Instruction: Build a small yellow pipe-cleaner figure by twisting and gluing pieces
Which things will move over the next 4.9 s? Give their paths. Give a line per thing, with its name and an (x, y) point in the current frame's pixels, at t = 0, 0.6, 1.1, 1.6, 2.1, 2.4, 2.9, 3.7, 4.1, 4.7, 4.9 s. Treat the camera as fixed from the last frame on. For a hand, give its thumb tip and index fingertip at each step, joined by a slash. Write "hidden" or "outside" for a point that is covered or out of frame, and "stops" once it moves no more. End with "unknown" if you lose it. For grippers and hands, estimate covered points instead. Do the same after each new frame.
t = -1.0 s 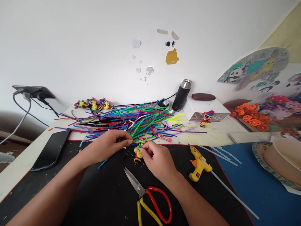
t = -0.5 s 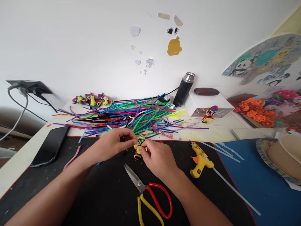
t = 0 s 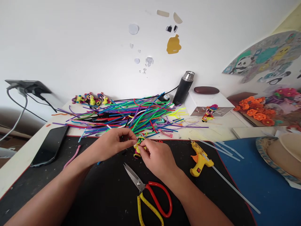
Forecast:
short yellow pipe-cleaner piece: hidden (139, 147) (143, 151) (146, 149) (143, 155) (141, 156) (140, 160) (142, 153) stops
left hand: (138, 142)/(135, 144) (139, 145)/(134, 147) (143, 141)/(138, 144) (143, 137)/(139, 140) (140, 145)/(135, 149) (137, 146)/(134, 150) (136, 148)/(133, 151) (139, 145)/(134, 147) (143, 139)/(139, 143) (139, 138)/(141, 141) (138, 139)/(142, 142)
right hand: (140, 147)/(141, 149) (141, 145)/(140, 147) (141, 141)/(141, 145) (144, 138)/(145, 143) (139, 143)/(141, 148) (138, 146)/(140, 151) (135, 149)/(138, 154) (139, 144)/(140, 149) (141, 140)/(142, 146) stops

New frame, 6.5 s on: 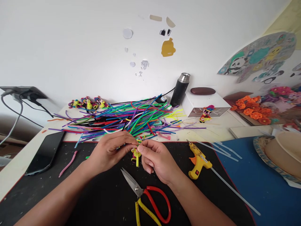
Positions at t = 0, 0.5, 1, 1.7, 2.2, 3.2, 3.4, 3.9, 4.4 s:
short yellow pipe-cleaner piece: (137, 159) (137, 160) (137, 164) (137, 166) (137, 160) (141, 155) (141, 154) (142, 153) (159, 139)
left hand: (135, 145)/(138, 147) (135, 144)/(136, 147) (134, 151)/(132, 156) (130, 157)/(127, 159) (138, 147)/(131, 151) (142, 140)/(138, 147) (142, 140)/(139, 146) (144, 140)/(140, 146) (139, 138)/(139, 142)
right hand: (137, 146)/(140, 152) (137, 146)/(140, 153) (132, 154)/(136, 157) (131, 157)/(133, 161) (133, 148)/(136, 154) (140, 142)/(141, 150) (140, 141)/(142, 149) (141, 140)/(143, 148) (157, 129)/(158, 134)

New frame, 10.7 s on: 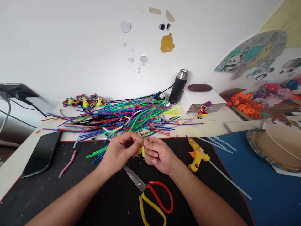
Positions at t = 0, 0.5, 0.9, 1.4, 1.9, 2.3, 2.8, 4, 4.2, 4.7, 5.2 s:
short yellow pipe-cleaner piece: (143, 151) (141, 149) (141, 149) (143, 145) (143, 151) (161, 158) (159, 155) (159, 155) (159, 155) hidden hidden
left hand: (145, 140)/(142, 146) (146, 138)/(142, 144) (146, 138)/(142, 144) (145, 140)/(140, 147) (142, 139)/(140, 144) (138, 137)/(138, 142) (139, 140)/(140, 145) (136, 139)/(136, 143) (136, 139)/(137, 144) (138, 142)/(140, 145) (140, 145)/(142, 147)
right hand: (143, 141)/(145, 147) (142, 140)/(144, 145) (142, 140)/(145, 145) (142, 138)/(144, 141) (144, 141)/(147, 143) (160, 150)/(161, 153) (159, 148)/(157, 150) (159, 146)/(158, 148) (159, 146)/(157, 148) (158, 151)/(157, 150) (160, 155)/(160, 153)

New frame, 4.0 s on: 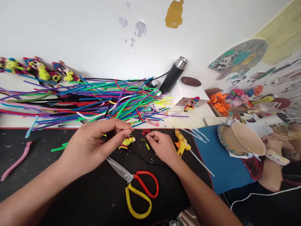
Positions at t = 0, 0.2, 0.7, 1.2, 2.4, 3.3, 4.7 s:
short yellow pipe-cleaner piece: (147, 146) (147, 146) hidden hidden hidden (135, 141) (127, 125)
left hand: (129, 132)/(128, 137) (130, 132)/(129, 137) (132, 136)/(133, 139) (135, 140)/(136, 141) (137, 143)/(133, 147) (136, 144)/(132, 150) (124, 121)/(117, 127)
right hand: (148, 137)/(146, 139) (147, 137)/(146, 139) (146, 141)/(145, 141) (148, 145)/(148, 144) (149, 148)/(148, 149) (139, 147)/(138, 145) (142, 200)/(132, 177)

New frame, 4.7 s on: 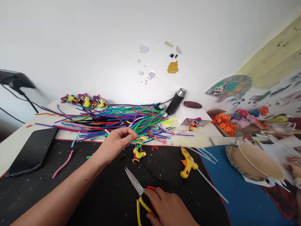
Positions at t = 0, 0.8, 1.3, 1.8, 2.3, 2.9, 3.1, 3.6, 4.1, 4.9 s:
short yellow pipe-cleaner piece: (142, 138) (134, 126) (138, 131) (139, 132) (143, 136) (142, 138) (141, 139) (140, 141) (141, 144) (145, 151)
scissors with red and yellow handles: (142, 191) (142, 175) (143, 162) (143, 163) (144, 161) (144, 162) (144, 163) (143, 164) (145, 167) (149, 174)
left hand: (141, 134)/(135, 139) (129, 123)/(126, 132) (134, 127)/(130, 136) (135, 129)/(130, 137) (139, 134)/(135, 141) (138, 135)/(134, 142) (137, 136)/(133, 143) (137, 139)/(133, 144) (138, 143)/(134, 148) (142, 149)/(140, 153)

